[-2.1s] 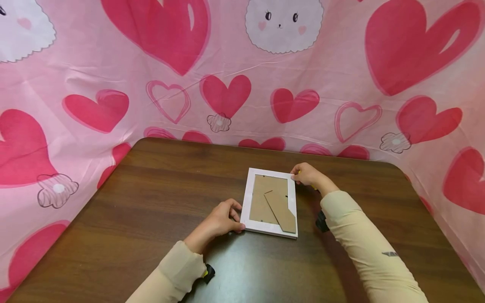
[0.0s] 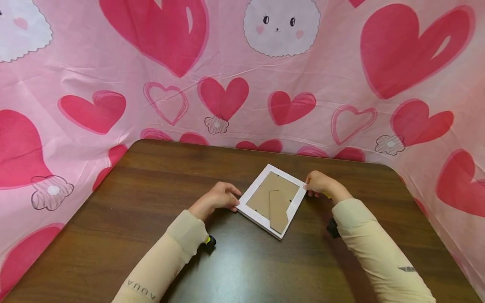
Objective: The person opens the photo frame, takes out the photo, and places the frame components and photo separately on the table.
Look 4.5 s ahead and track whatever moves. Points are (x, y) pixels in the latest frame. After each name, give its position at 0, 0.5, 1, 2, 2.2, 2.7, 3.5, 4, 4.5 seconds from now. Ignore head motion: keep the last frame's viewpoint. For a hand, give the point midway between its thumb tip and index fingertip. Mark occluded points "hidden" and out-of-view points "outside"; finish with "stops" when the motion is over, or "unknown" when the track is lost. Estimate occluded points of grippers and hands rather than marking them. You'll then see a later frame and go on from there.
white photo frame: (272, 199) (274, 200) (275, 199) (277, 199) (278, 199) stops
left hand: (239, 202) (240, 199) (235, 196) (237, 198) (239, 196) (241, 189) (248, 187) (249, 184) (247, 188)
right hand: (307, 190) (311, 196) (312, 182) (304, 186) (305, 188) (309, 194) (316, 204) (316, 209) (319, 189)

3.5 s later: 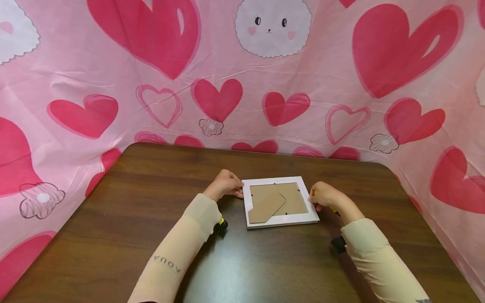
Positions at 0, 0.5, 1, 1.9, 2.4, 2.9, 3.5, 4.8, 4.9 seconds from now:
yellow and black screwdriver: (332, 209) (335, 215) (334, 204) (284, 182) (278, 186) (278, 187) (278, 190) (264, 183) (262, 182)
left hand: (244, 188) (245, 186) (243, 190) (244, 195) (246, 199) stops
right hand: (312, 204) (312, 210) (315, 189) (306, 162) (300, 170) (298, 173) (300, 179) (277, 164) (273, 162)

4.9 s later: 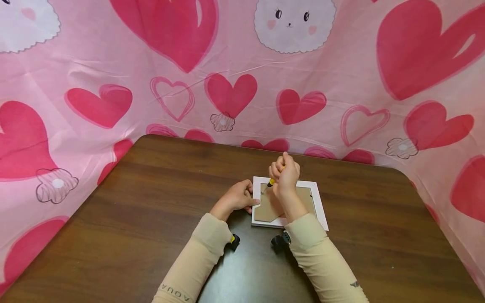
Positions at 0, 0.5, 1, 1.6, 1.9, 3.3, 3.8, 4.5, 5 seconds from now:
yellow and black screwdriver: (273, 181) (286, 185) (279, 183) (267, 178) (263, 179) (282, 185) (281, 185) (267, 180) (262, 174)
right hand: (285, 162) (306, 172) (300, 169) (276, 160) (272, 159) (302, 170) (300, 169) (276, 161) (266, 160)

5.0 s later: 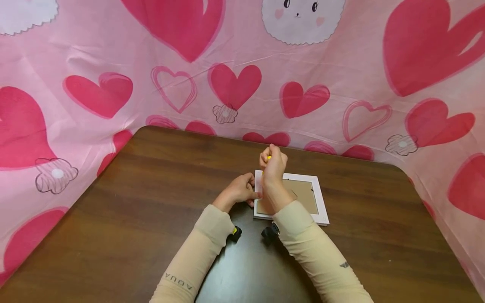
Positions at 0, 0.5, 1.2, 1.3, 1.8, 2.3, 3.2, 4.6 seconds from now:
yellow and black screwdriver: (266, 167) (269, 172) (292, 158) (299, 158) hidden hidden hidden (350, 192)
left hand: (258, 194) (259, 193) (258, 187) (262, 189) (289, 221) (288, 220) (282, 218) (261, 188)
right hand: (270, 153) (278, 153) (286, 136) (289, 136) (295, 163) (293, 178) (296, 180) (320, 188)

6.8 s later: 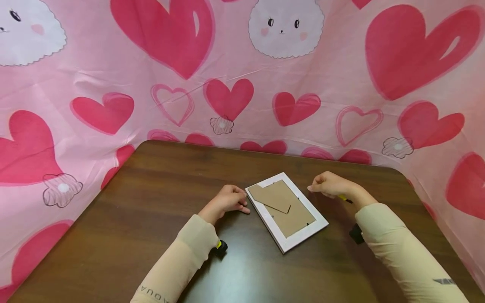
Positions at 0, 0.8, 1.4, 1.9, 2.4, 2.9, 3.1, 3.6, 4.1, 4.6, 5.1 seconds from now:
yellow and black screwdriver: (343, 198) (328, 194) (332, 199) (338, 204) (344, 209) (348, 210) (348, 199) (327, 195) (304, 200) (303, 201) (302, 204)
left hand: (246, 197) (254, 194) (258, 190) (263, 189) (268, 187) (266, 196) (264, 209) (266, 219) stops
right hand: (314, 193) (305, 191) (309, 195) (313, 202) (317, 206) (326, 196) (339, 179) (348, 178) (328, 186) (324, 188) (324, 194)

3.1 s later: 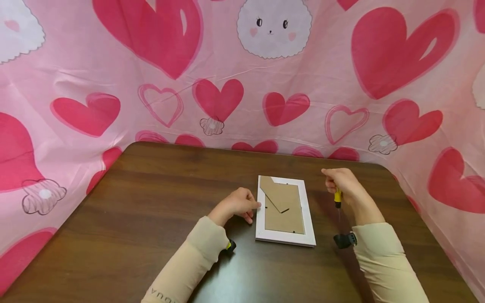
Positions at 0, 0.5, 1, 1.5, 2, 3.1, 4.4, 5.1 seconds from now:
yellow and black screwdriver: (338, 195) (318, 192) (296, 198) (295, 200) (294, 202) (281, 195) (283, 195) (269, 192)
left hand: (257, 209) (259, 219) (261, 219) (261, 217) stops
right hand: (329, 176) (337, 175) (319, 183) (315, 185) (315, 191) (294, 175) (300, 178) (279, 172)

